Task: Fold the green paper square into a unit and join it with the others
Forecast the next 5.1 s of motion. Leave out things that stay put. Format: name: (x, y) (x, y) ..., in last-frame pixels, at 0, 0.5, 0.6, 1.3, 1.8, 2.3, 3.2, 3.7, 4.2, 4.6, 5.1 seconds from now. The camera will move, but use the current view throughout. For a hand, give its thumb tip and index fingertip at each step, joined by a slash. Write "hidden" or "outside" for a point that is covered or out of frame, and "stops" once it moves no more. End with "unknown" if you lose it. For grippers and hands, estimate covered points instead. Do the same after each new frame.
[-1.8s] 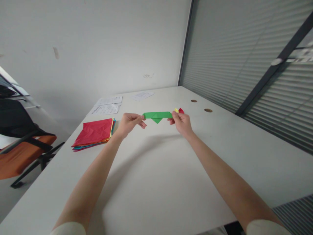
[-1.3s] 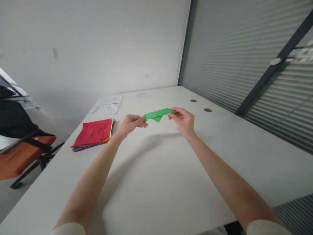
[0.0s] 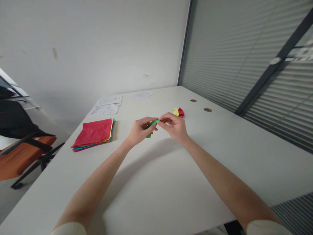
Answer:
folded green paper: (152, 124) (152, 124) (152, 124) (150, 128) (150, 132) (153, 133) (161, 125) (164, 129) (161, 123) (159, 122) (157, 125)

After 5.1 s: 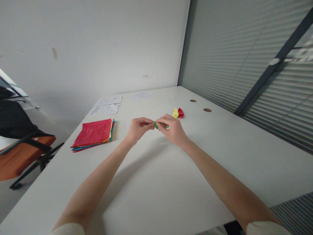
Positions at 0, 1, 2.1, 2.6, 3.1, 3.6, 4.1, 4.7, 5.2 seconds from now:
folded green paper: (157, 125) (160, 127) (160, 129) (160, 129) (160, 131) (161, 132) (163, 135) (155, 124) (155, 118)
left hand: (156, 125)/(154, 124) (155, 123)/(155, 124) (156, 123)/(154, 125) (156, 124)/(154, 125) (154, 125)/(153, 125) (154, 125)/(153, 124) (158, 127)/(157, 126) (155, 123)/(152, 122) (150, 119)/(149, 119)
right hand: (157, 124)/(154, 125) (157, 123)/(157, 123) (155, 123)/(155, 125) (156, 123)/(155, 125) (155, 124)/(153, 125) (156, 124)/(154, 125) (156, 123)/(157, 123) (156, 127)/(161, 129) (159, 121)/(161, 122)

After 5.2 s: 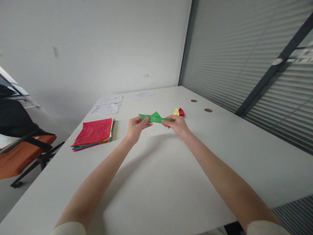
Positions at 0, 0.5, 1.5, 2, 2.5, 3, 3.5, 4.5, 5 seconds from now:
folded green paper: (156, 118) (152, 119) (152, 121) (154, 119) (156, 121) (157, 129) (157, 135) (159, 137) (159, 138)
left hand: (151, 119)/(150, 119) (153, 120)/(152, 122) (147, 119)/(145, 115) (148, 117)/(147, 116) (151, 120)/(150, 119) (154, 134)/(153, 129) (153, 138)/(154, 139) stops
right hand: (160, 121)/(162, 122) (158, 122)/(162, 126) (157, 126)/(156, 123) (160, 120)/(158, 119) (162, 121)/(159, 118) (161, 126)/(161, 132) (162, 138)/(160, 138) stops

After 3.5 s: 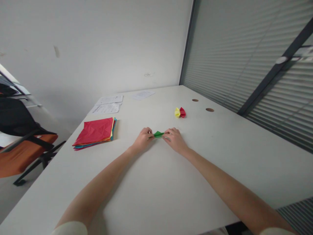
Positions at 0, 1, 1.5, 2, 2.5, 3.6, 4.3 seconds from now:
left hand: (155, 138)/(156, 139) (154, 139)/(156, 137) (154, 139)/(156, 138) (154, 139)/(156, 139) (154, 141)/(158, 139) (160, 141)/(161, 140) (159, 142)/(159, 142)

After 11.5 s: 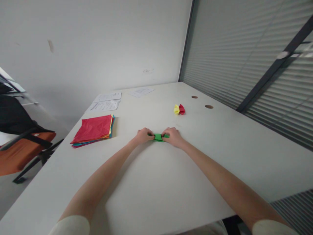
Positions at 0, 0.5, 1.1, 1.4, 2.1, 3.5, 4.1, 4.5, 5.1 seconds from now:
folded green paper: (158, 137) (158, 137) (162, 129) (161, 129) (159, 139) stops
left hand: (153, 137)/(153, 138) (153, 137)/(154, 138) (160, 130)/(159, 130) (159, 129)/(157, 131) (154, 140)/(155, 141) (154, 139)/(155, 139) stops
right hand: (162, 139)/(161, 137) (163, 138)/(162, 137) (166, 129)/(166, 125) (166, 130)/(167, 129) (164, 140)/(162, 140) stops

